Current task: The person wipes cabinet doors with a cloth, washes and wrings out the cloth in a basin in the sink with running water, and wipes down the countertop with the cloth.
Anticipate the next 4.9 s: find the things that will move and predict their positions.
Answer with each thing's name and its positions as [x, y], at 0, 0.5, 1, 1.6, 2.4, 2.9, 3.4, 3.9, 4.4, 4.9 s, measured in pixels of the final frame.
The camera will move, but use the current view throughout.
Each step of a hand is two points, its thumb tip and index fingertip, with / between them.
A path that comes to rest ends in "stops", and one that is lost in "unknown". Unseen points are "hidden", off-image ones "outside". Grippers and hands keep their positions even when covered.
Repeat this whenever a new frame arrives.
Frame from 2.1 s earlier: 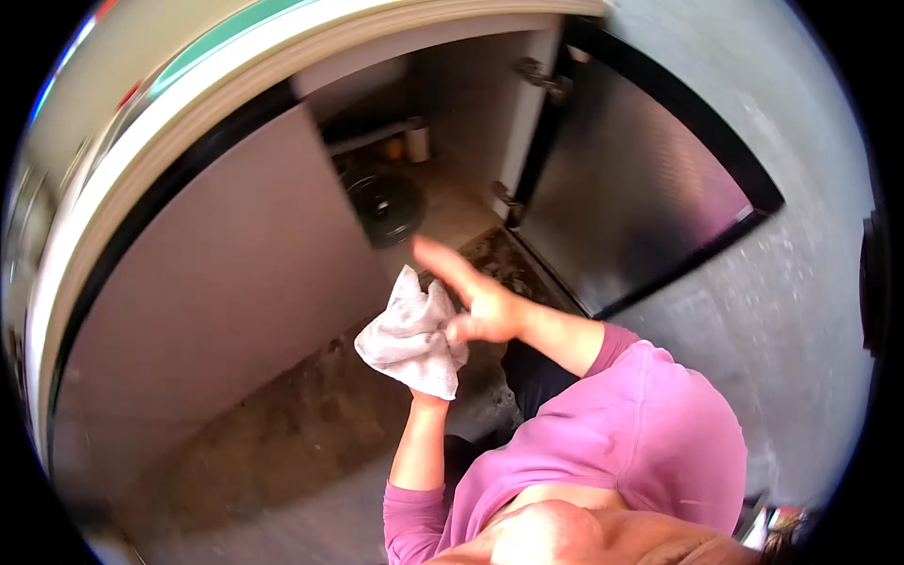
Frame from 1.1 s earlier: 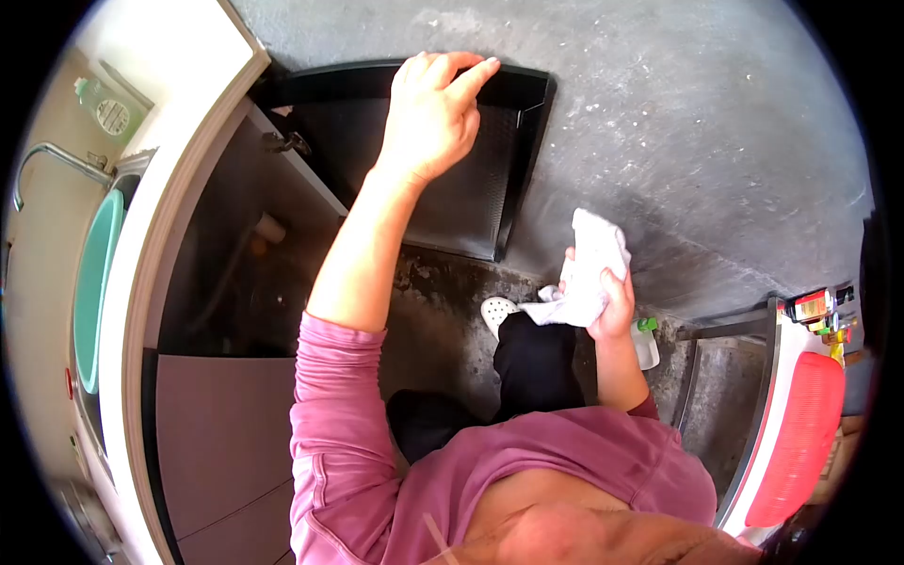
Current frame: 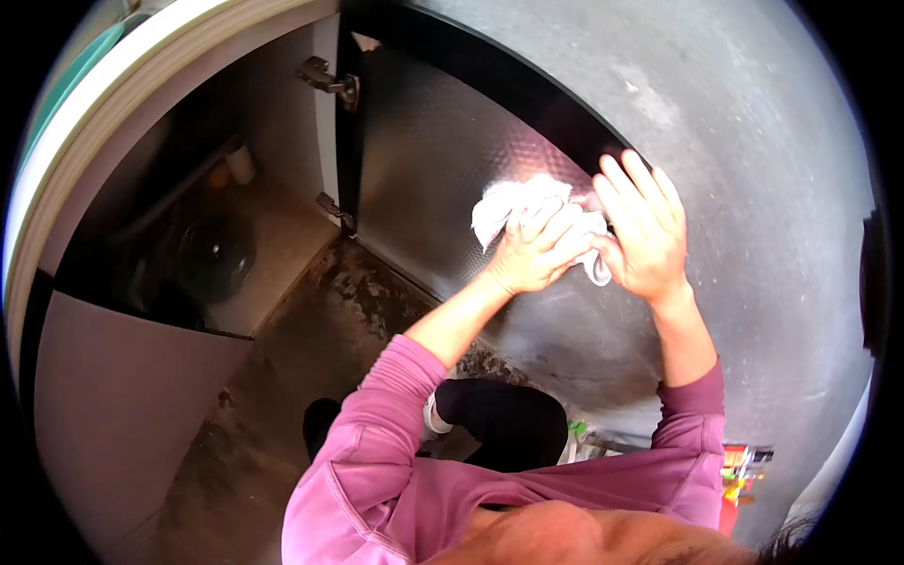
white cleaning cloth: [534, 212] [401, 82] [366, 40] [379, 155] [449, 292] [342, 253] [327, 183] [458, 245] [447, 313] [677, 274]
mauve cabinet door with black trim: [473, 169] [480, 159] [474, 159] [450, 162] [446, 176] [441, 167] [452, 163] [416, 184] [429, 194] [525, 203]
left hand: [570, 252]/[582, 232] [434, 103]/[419, 75] [388, 57]/[368, 26] [408, 168]/[392, 144] [455, 294]/[450, 287] [357, 254]/[366, 248] [356, 182]/[344, 180] [490, 264]/[488, 258] [418, 308]/[440, 297] [537, 235]/[547, 211]
right hand: [598, 231]/[605, 182] [607, 208]/[597, 184] [605, 208]/[594, 190] [607, 210]/[590, 195] [596, 209]/[586, 193] [594, 209]/[584, 195] [598, 209]/[582, 197] [586, 207]/[576, 194] [519, 332]/[520, 287] [678, 266]/[722, 249]

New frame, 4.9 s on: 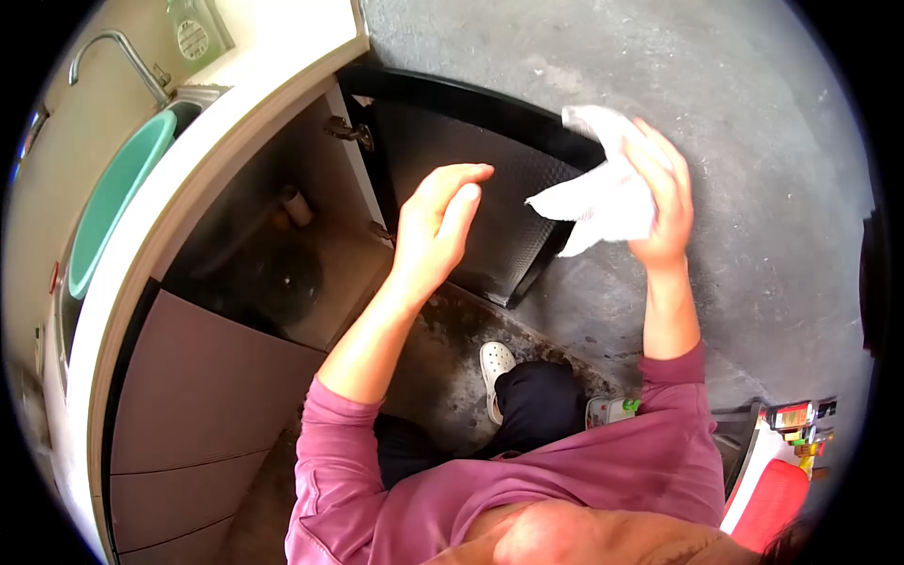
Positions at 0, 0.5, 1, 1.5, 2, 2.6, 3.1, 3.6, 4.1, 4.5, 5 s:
white cleaning cloth: [600, 191] [559, 245] [280, 168] [254, 341] [236, 226] [271, 324] [369, 183] [380, 282] [337, 341] [315, 283] [342, 417]
mauve cabinet door with black trim: [473, 177] [443, 200] [334, 239] [370, 180] [307, 232] [288, 244] [279, 245] [277, 251] [266, 262] [292, 243] [457, 212]
left hand: [474, 192]/[486, 176] [455, 255]/[464, 225] [302, 357]/[306, 321] [346, 321]/[337, 308] [220, 355]/[227, 322] [216, 357]/[239, 310] [232, 315]/[214, 308] [228, 308]/[208, 304] [220, 319]/[198, 323] [233, 327]/[221, 315] [400, 381]/[366, 332]
right hand: [607, 186]/[626, 154] [585, 216]/[566, 173] [286, 113]/[274, 91] [285, 326]/[262, 287] [244, 282]/[234, 228] [278, 367]/[255, 321] [354, 188]/[375, 159] [386, 256]/[396, 251] [341, 314]/[332, 318] [306, 312]/[312, 276] [341, 419]/[336, 412]

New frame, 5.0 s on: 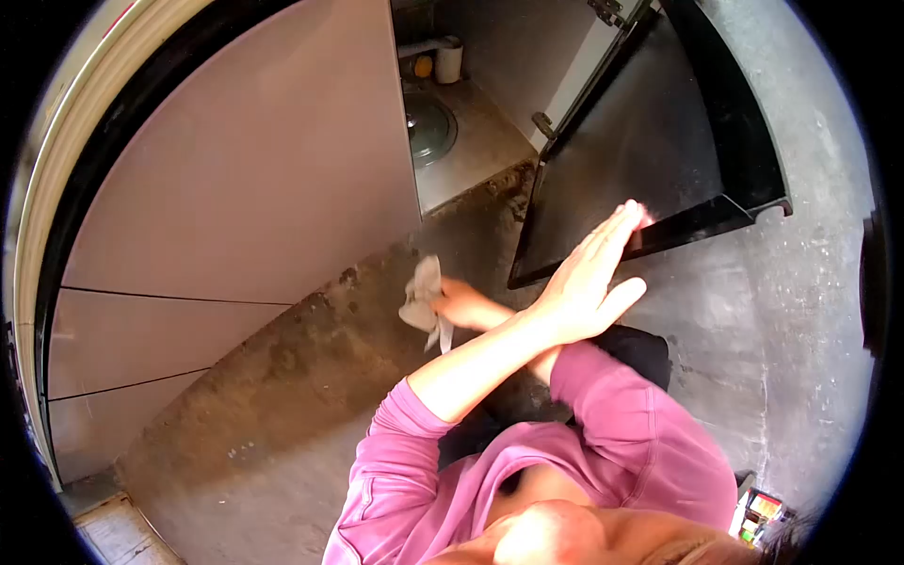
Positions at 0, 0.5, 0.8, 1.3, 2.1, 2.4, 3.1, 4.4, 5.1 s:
white cleaning cloth: [427, 301] [483, 265] [500, 271] [440, 332] [453, 329] [449, 339] [445, 342] [450, 337] [442, 348]
mauve cabinet door with black trim: [643, 155] [677, 164] [677, 164] [677, 164] [677, 164] [677, 164] [677, 164] [691, 168] [654, 147]
left hand: [641, 288]/[633, 210] [498, 279]/[455, 229] [494, 268]/[485, 238] [436, 328]/[422, 308] [449, 327]/[433, 304] [446, 338]/[429, 314] [442, 340]/[428, 316] [445, 335]/[430, 310] [438, 348]/[420, 322]
right hand: [426, 303]/[419, 291] [496, 262]/[476, 234] [538, 208]/[515, 207] [505, 154]/[497, 132] [500, 199]/[482, 181] [571, 190]/[534, 152] [553, 211]/[539, 196] [628, 280]/[628, 272] [546, 291]/[546, 290]

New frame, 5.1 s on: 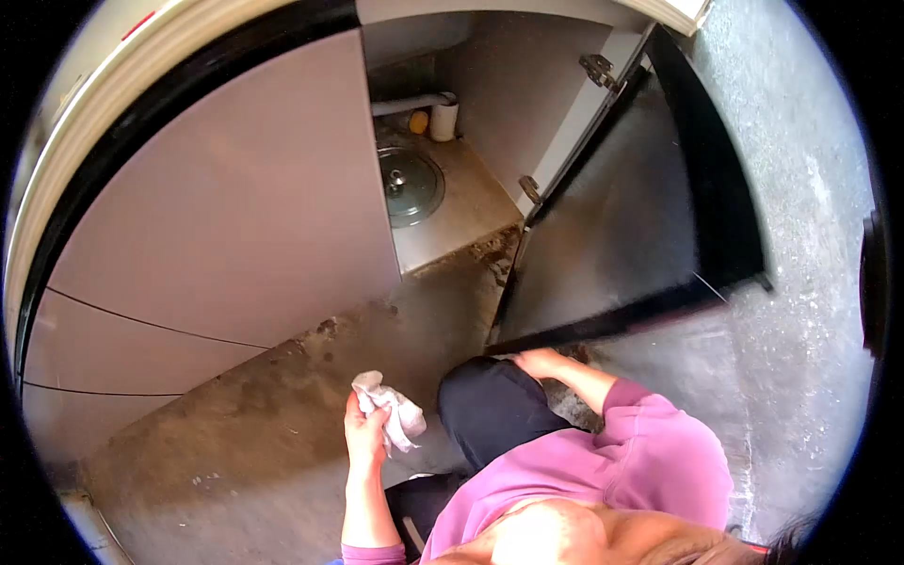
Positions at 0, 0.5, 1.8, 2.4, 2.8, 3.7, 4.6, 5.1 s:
white cleaning cloth: [390, 410] [385, 405] hidden outside [308, 14] outside outside [263, 1]
mauve cabinet door with black trim: [629, 212] [541, 157] hidden hidden hidden hidden hidden hidden
right hand: [511, 361]/[513, 360] [452, 315]/[444, 311] unknown

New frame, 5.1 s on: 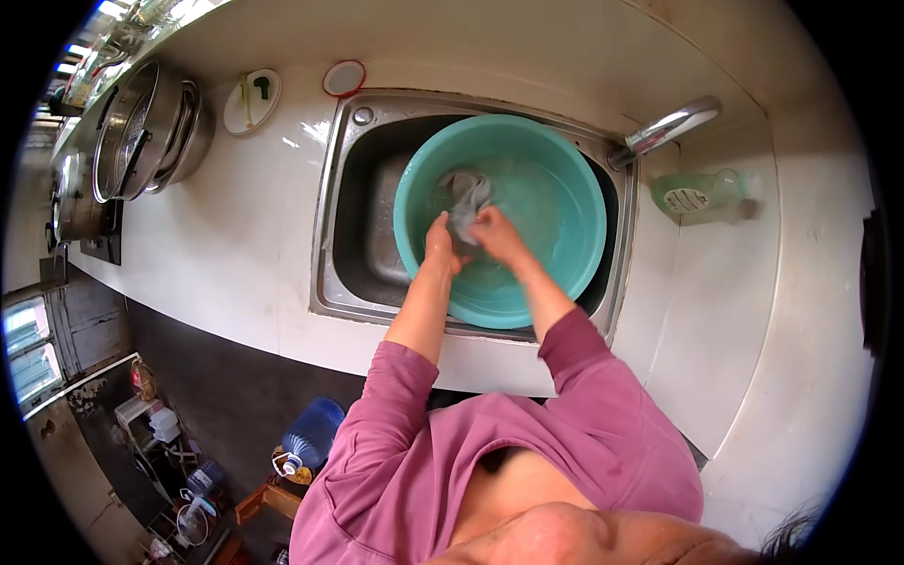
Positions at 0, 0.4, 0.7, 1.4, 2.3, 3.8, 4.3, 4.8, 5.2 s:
white cleaning cloth: [468, 201] [490, 232] [500, 214] [517, 260] [494, 204] [466, 237] [469, 212] [455, 251] [472, 208]
left hand: [445, 213]/[445, 223] [467, 220]/[475, 218] [448, 218]/[441, 197] [490, 252]/[488, 232] [494, 248]/[495, 251] [461, 221]/[470, 226] [445, 215]/[433, 218] [466, 216]/[477, 221] [439, 215]/[431, 220]
right hand: [471, 231]/[476, 219] [502, 202]/[501, 196] [553, 204]/[553, 212] [558, 248]/[554, 235] [485, 264]/[488, 231] [444, 254]/[445, 243] [503, 228]/[503, 207] [453, 240]/[448, 231] [512, 219]/[514, 201]

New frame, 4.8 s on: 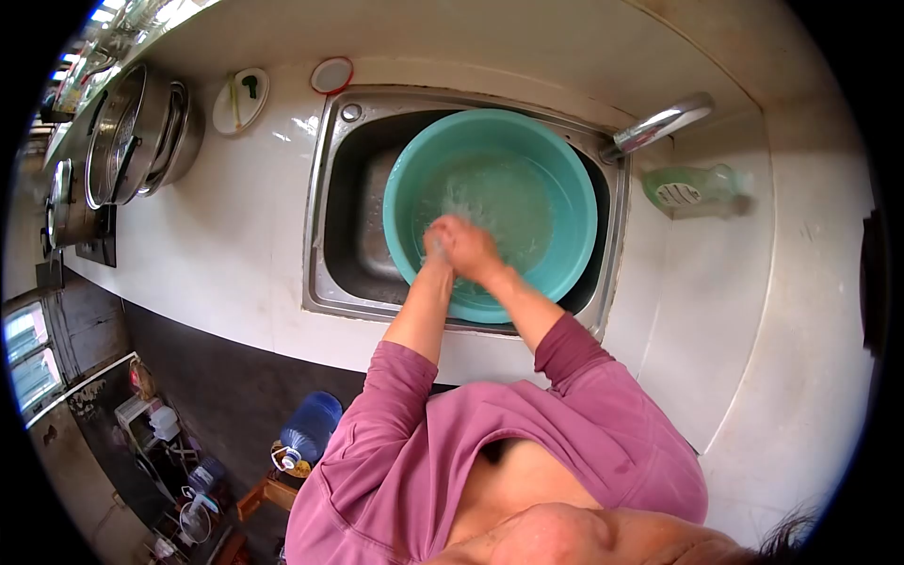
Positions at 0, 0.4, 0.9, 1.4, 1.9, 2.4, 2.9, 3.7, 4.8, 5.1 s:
white cleaning cloth: [444, 246] [461, 202] [447, 241] [459, 199] [448, 247] [467, 213] [468, 229] [475, 219] [483, 223] [469, 201]
left hand: [454, 210]/[466, 215] [428, 209]/[420, 214] [445, 207]/[451, 217] [436, 201]/[431, 210] [453, 205]/[463, 206] [432, 200]/[428, 206] [453, 209]/[462, 205] [414, 205]/[424, 208] [461, 225]/[471, 210] [444, 203]/[432, 193]
right hand: [440, 234]/[436, 225] [502, 212]/[504, 194] [430, 271]/[419, 254] [499, 220]/[492, 201] [445, 218]/[443, 208] [499, 217]/[500, 200] [451, 194]/[465, 188] [530, 224]/[508, 224] [516, 190]/[503, 187] [506, 201]/[508, 194]

